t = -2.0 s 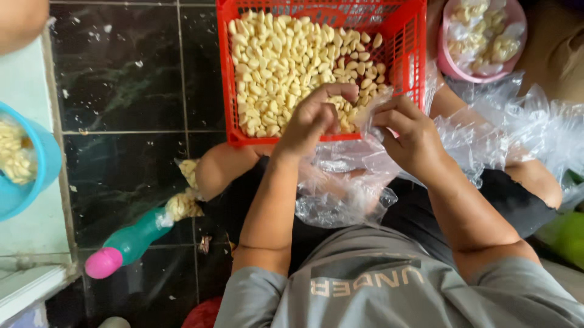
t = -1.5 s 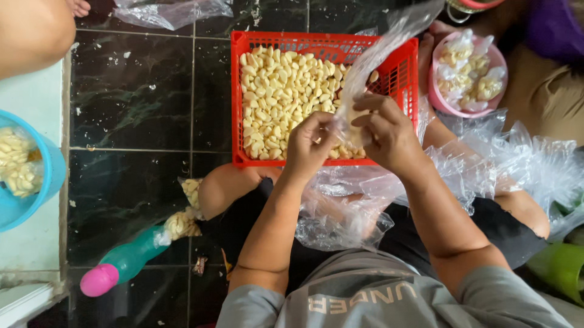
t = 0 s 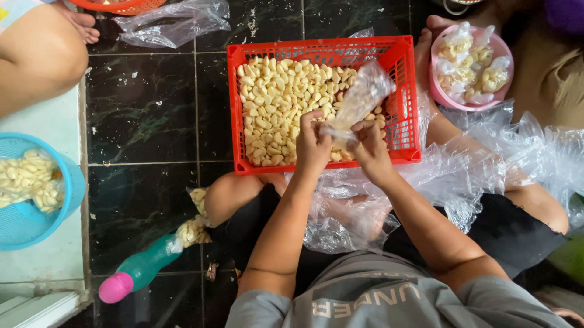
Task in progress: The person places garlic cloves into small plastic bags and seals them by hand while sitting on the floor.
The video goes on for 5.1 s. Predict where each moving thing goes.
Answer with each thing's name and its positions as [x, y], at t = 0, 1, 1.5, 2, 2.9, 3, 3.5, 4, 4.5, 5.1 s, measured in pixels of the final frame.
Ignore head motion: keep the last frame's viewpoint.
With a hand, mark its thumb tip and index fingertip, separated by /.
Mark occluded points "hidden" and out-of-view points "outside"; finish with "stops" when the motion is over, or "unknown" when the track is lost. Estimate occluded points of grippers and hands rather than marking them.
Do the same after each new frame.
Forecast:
small clear plastic bag: [358, 105] [344, 133] [340, 127] [299, 113] [311, 110] [315, 111] [318, 121] [322, 118] stops
handful of peeled garlic cloves: hidden hidden hidden hidden [346, 105] [341, 101] [319, 101] [321, 109] hidden hidden
left hand: [329, 130]/[323, 116] [334, 137]/[333, 116] [333, 127]/[338, 122] [287, 110]/[283, 101] [300, 105]/[299, 98] [303, 106]/[301, 98] [300, 107]/[305, 100] [307, 107]/[311, 104] [316, 111]/[313, 110] [308, 110]/[312, 104]
right hand: [349, 139]/[354, 126] [356, 139]/[360, 116] [340, 129]/[339, 104] [306, 155]/[313, 124] [341, 118]/[332, 104] [337, 112]/[329, 101] [318, 101]/[316, 93] [323, 108]/[327, 98] [335, 114]/[341, 104] [341, 104]/[329, 94]

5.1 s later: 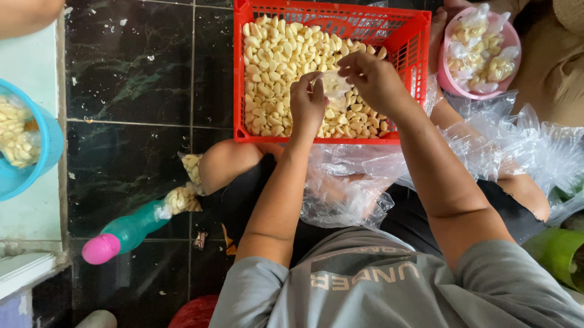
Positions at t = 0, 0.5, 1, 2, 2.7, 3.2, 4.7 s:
handful of peeled garlic cloves: hidden hidden hidden [361, 67] [350, 71] [335, 78] hidden
left hand: [318, 81]/[322, 75] [332, 89]/[317, 69] [331, 87]/[312, 68] [335, 90]/[329, 79] [326, 80]/[329, 78] [322, 77]/[326, 77] [327, 76]/[325, 68]
right hand: [353, 76]/[342, 65] [327, 141]/[342, 118] [330, 141]/[340, 119] [351, 82]/[356, 71] [336, 89]/[339, 74] [344, 77]/[335, 66] [321, 128]/[317, 110]

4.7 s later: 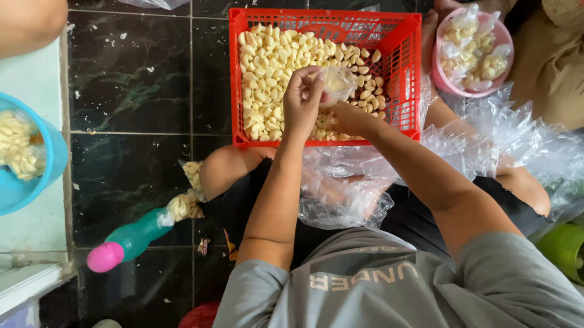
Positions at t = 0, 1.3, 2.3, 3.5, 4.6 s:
small clear plastic bag: [336, 85] [338, 84] [364, 91] [340, 116] [337, 103]
left hand: [322, 79]/[319, 72] [322, 79]/[323, 75] [320, 85]/[338, 96] [329, 104]/[296, 81] [336, 103]/[344, 75]
right hand: [318, 131]/[315, 114] [343, 99]/[339, 68] [324, 83]/[319, 85] [332, 115]/[332, 101] [336, 100]/[338, 87]

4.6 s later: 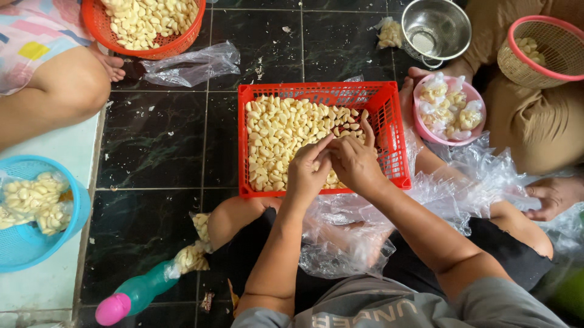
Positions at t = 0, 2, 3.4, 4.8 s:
small clear plastic bag: hidden hidden [364, 148] [351, 167]
left hand: [329, 157]/[333, 134] [320, 148]/[316, 139] [353, 168]/[351, 169] [348, 172]/[345, 161]
right hand: [330, 154]/[330, 144] [437, 124]/[443, 119] [384, 122]/[394, 118] [367, 152]/[364, 141]

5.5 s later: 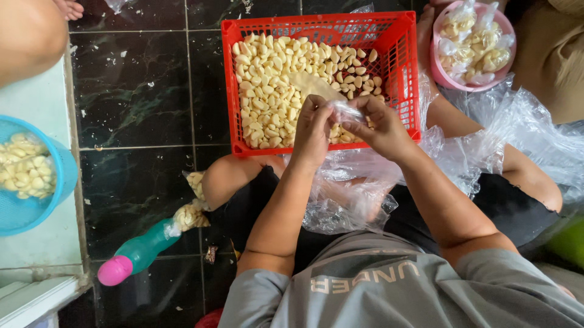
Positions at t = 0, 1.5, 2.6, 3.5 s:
small clear plastic bag: [330, 100] [352, 123] [250, 91] [296, 98]
left hand: [331, 107]/[326, 109] [352, 119]/[351, 113] [234, 93]/[233, 89] [285, 91]/[285, 88]
right hand: [348, 122]/[351, 109] [356, 117]/[355, 95] [263, 89]/[259, 53] [309, 75]/[307, 71]

